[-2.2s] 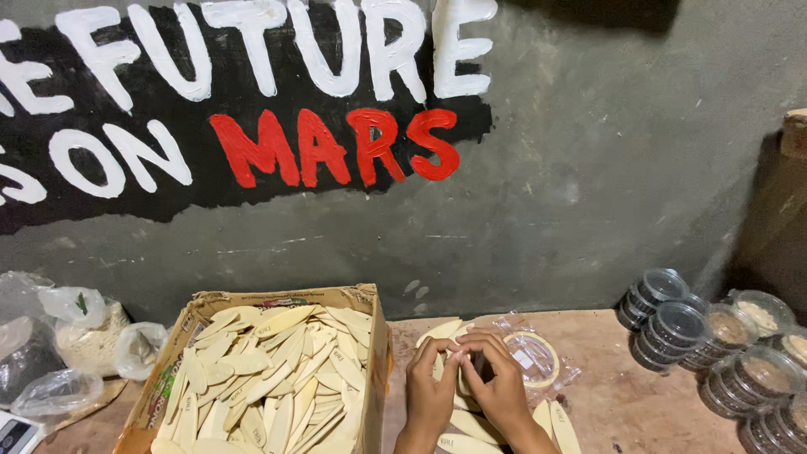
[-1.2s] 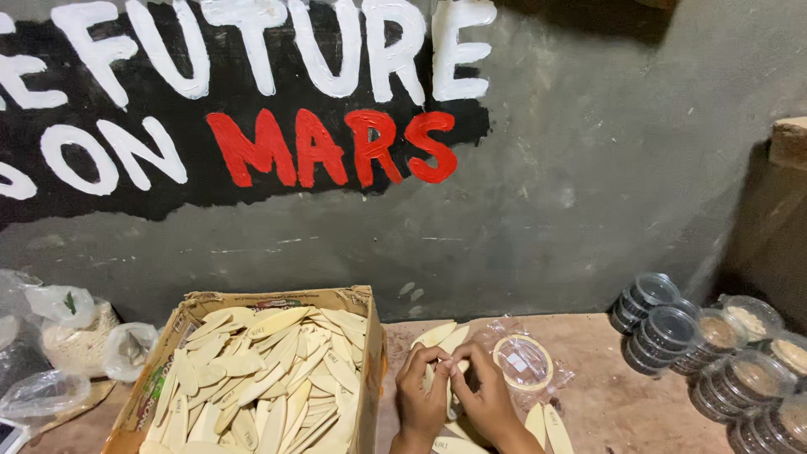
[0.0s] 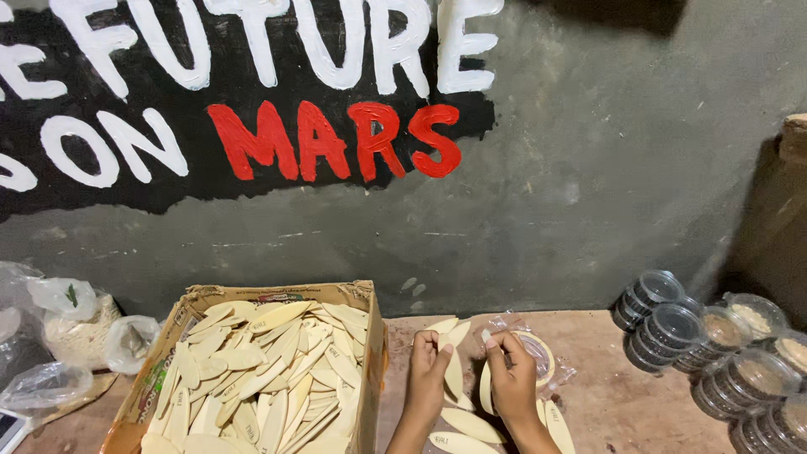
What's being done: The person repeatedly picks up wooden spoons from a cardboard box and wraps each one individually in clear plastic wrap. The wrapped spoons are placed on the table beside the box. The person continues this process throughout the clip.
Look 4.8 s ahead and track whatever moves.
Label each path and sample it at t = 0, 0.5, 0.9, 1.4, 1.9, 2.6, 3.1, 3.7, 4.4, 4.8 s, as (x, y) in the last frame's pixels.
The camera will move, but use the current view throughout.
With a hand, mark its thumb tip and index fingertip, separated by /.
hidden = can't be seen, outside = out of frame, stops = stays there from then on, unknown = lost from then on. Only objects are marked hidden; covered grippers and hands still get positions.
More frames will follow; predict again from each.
oval wooden piece: (453, 371) (455, 367) (456, 357) (455, 356) (455, 357) (454, 358) (458, 355) (457, 357) (456, 359) (454, 351)
roll of cream tape: (488, 387) (470, 390) (471, 391) (468, 391) (465, 392) (470, 394) (474, 396) hidden hidden (466, 391)
left hand: (449, 346)/(444, 345) (461, 352)/(454, 351) (457, 351)/(453, 352) (461, 351)/(457, 342) (458, 348)/(460, 345) (457, 351)/(459, 353) (449, 351)/(449, 351) (451, 356)/(454, 356) (460, 359)/(456, 359) (446, 349)/(446, 348)
right hand: (490, 340)/(486, 357) (467, 347)/(466, 363) (468, 350)/(469, 364) (466, 351)/(468, 360) (465, 356)/(466, 358) (466, 352)/(469, 362) (465, 363)/(475, 352) (466, 351)/(468, 361) (469, 356)/(473, 364) (468, 363)/(474, 360)

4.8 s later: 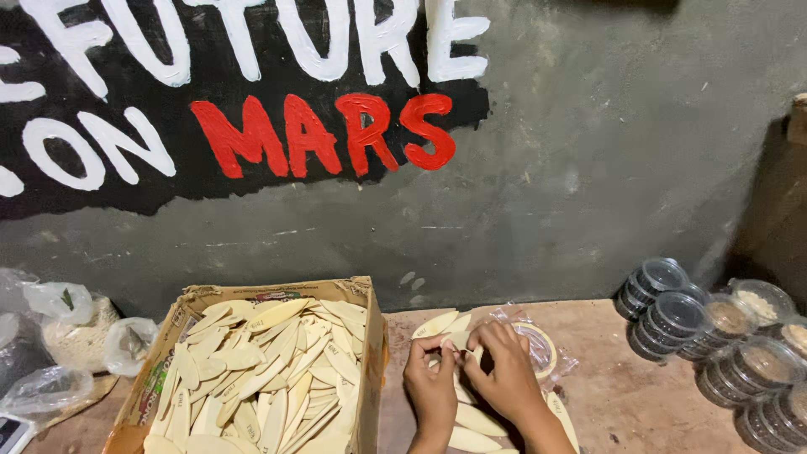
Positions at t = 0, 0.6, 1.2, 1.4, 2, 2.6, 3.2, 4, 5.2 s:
right hand: (468, 357)/(474, 354) (472, 344)/(477, 353) (469, 345)/(476, 353) (471, 345)/(482, 353) (469, 348)/(473, 335) (466, 342)/(470, 354) (468, 342)/(474, 352) (463, 346)/(469, 343) (468, 344)/(471, 345)

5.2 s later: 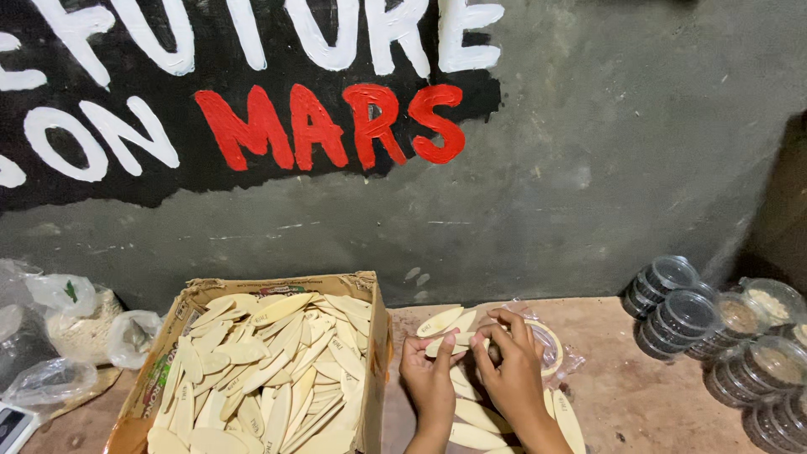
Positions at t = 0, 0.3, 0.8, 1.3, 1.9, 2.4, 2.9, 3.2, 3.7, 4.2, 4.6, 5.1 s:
oval wooden piece: (451, 343) (455, 347) (460, 350) (455, 347) (455, 348) (433, 341) (441, 346) (442, 348) (452, 351) (449, 352) (446, 351) (455, 347)
left hand: (447, 337)/(435, 345) (451, 338)/(438, 349) (457, 341)/(443, 354) (462, 342)/(441, 344) (462, 341)/(449, 341) (439, 335)/(426, 339) (449, 339)/(437, 344) (451, 341)/(440, 346) (458, 345)/(446, 350) (465, 345)/(448, 344) (461, 344)/(443, 344) (447, 331)/(444, 334)

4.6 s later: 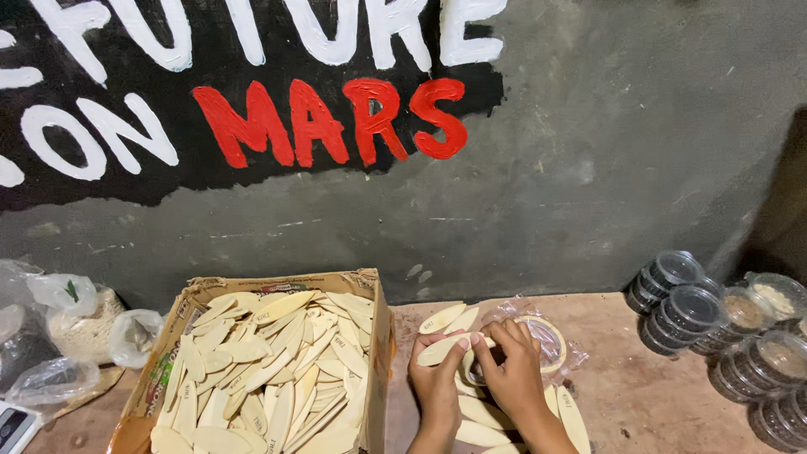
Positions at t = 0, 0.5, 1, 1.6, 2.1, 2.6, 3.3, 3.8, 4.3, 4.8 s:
oval wooden piece: (449, 348) (458, 344) (473, 365) (458, 347) (461, 348) (462, 349) (462, 350) stops
roll of cream tape: (474, 371) (482, 367) (494, 385) hidden hidden (493, 359) (493, 372) (490, 368) (487, 364) (484, 360)
left hand: (463, 341)/(445, 341) (450, 327)/(446, 331) (481, 349)/(481, 351) (469, 342)/(469, 344) (472, 345)/(472, 346) (468, 348)/(472, 347) (473, 344)/(476, 348) (469, 344)/(467, 352) (467, 338)/(464, 352) (463, 332)/(465, 342)
right hand: (475, 338)/(478, 342) (480, 335)/(486, 343) (478, 346)/(496, 357) (487, 353)/(486, 350) (484, 341)/(485, 348) (483, 340)/(484, 345) (482, 342)/(483, 347) (473, 347)/(478, 351) stops

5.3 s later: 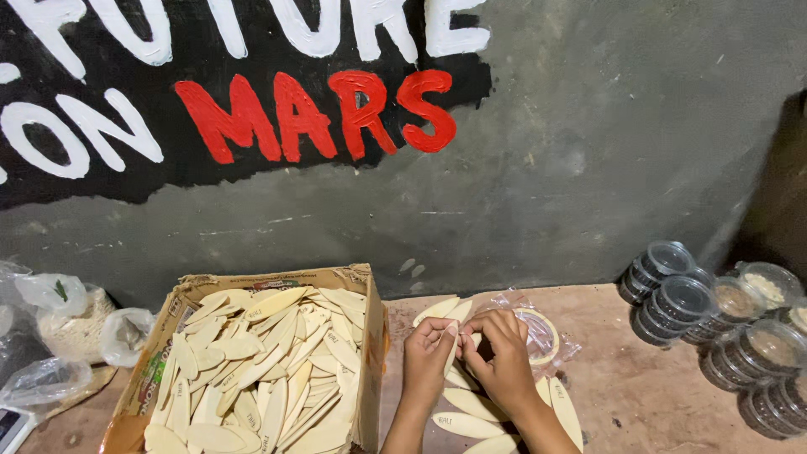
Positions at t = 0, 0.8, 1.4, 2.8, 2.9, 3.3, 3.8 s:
oval wooden piece: (451, 349) (439, 339) (434, 339) (454, 340) stops
roll of cream tape: (477, 353) (479, 363) (473, 370) stops

